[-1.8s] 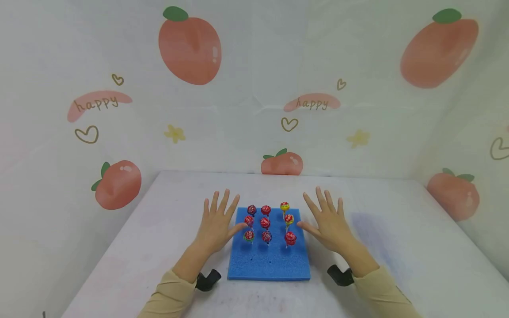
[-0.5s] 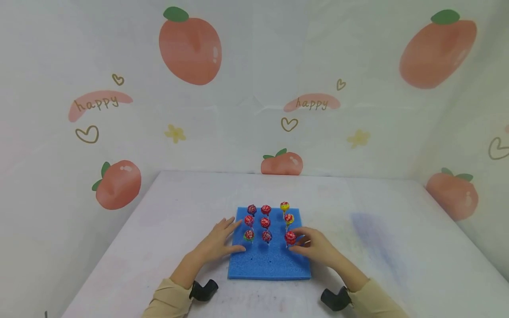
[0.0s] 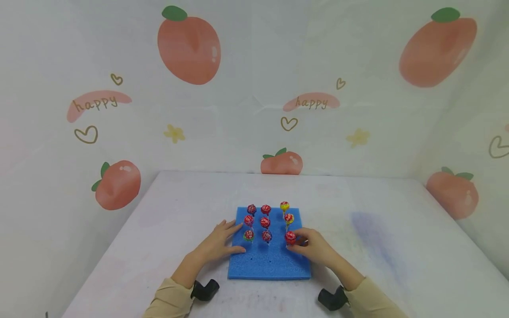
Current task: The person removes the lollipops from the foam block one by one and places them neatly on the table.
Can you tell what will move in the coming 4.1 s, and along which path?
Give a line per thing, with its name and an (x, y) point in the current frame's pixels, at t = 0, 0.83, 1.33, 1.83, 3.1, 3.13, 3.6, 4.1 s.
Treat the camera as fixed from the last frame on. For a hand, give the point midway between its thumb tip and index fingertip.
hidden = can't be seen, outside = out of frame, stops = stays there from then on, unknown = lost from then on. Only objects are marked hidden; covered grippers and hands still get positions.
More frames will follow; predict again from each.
red lollipop: (290, 238) (290, 235) (292, 230) (301, 224) (309, 222) stops
right hand: (285, 246) (284, 245) (286, 240) (295, 234) (307, 237) (307, 237) stops

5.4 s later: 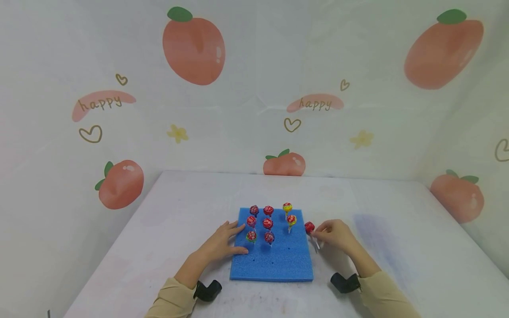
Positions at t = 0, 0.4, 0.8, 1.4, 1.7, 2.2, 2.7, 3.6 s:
yellow and red lollipop: (292, 220) (292, 220) (292, 220) (291, 221) (292, 221) (293, 218) (298, 214) (308, 211)
right hand: (314, 238) (304, 231) (292, 231) (287, 231) (288, 232) (288, 228) (292, 223) (303, 222)

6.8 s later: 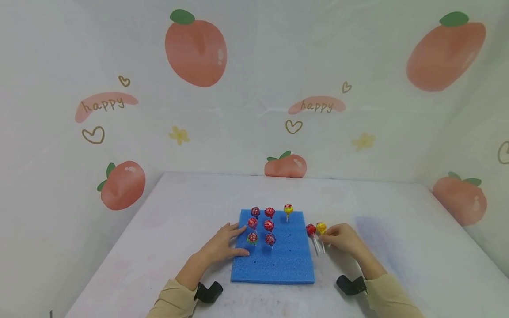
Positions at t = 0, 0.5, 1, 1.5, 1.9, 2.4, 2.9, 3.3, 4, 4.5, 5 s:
yellow lollipop: (289, 209) (289, 209) (289, 209) (289, 209) (289, 209) (289, 209) (289, 209) (287, 210) (293, 208) (300, 211) (308, 214)
right hand: (321, 242) (321, 243) (321, 244) (322, 242) (319, 234) (301, 222) (288, 218) (286, 219) (289, 215) (297, 219) (303, 222)

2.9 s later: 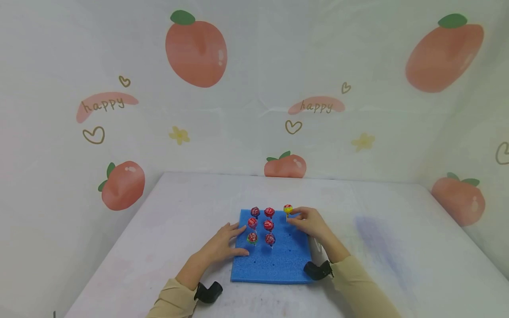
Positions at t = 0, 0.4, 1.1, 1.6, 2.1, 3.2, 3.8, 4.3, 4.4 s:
yellow lollipop: (288, 209) (287, 210) (293, 208) (300, 211) (307, 214) (325, 216) (332, 218) (334, 222) (334, 223)
right hand: (287, 218) (285, 219) (289, 215) (297, 219) (303, 222) (322, 225) (329, 227) (332, 231) (333, 232)

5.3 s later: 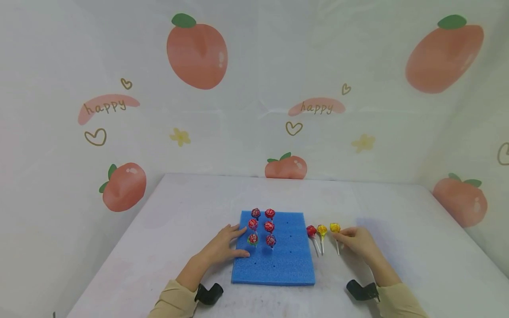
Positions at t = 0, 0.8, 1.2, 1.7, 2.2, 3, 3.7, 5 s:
right hand: (334, 240) (333, 241) (333, 242) (333, 242) (333, 239) (297, 238) (272, 247) (268, 248)

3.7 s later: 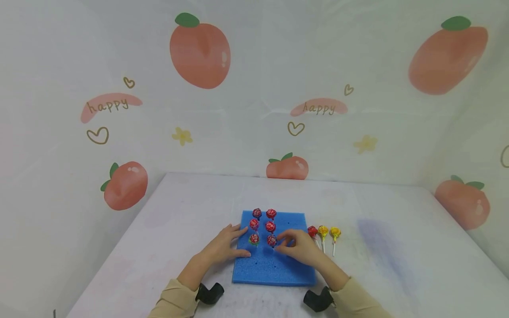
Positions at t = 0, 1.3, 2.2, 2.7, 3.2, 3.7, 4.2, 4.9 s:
purple and red lollipop: (271, 240) (272, 239) (280, 230) (289, 226) (296, 226) (302, 226) (310, 223) (326, 221)
right hand: (273, 247) (269, 248) (276, 241) (286, 238) (292, 237) (299, 238) (307, 236) (322, 235)

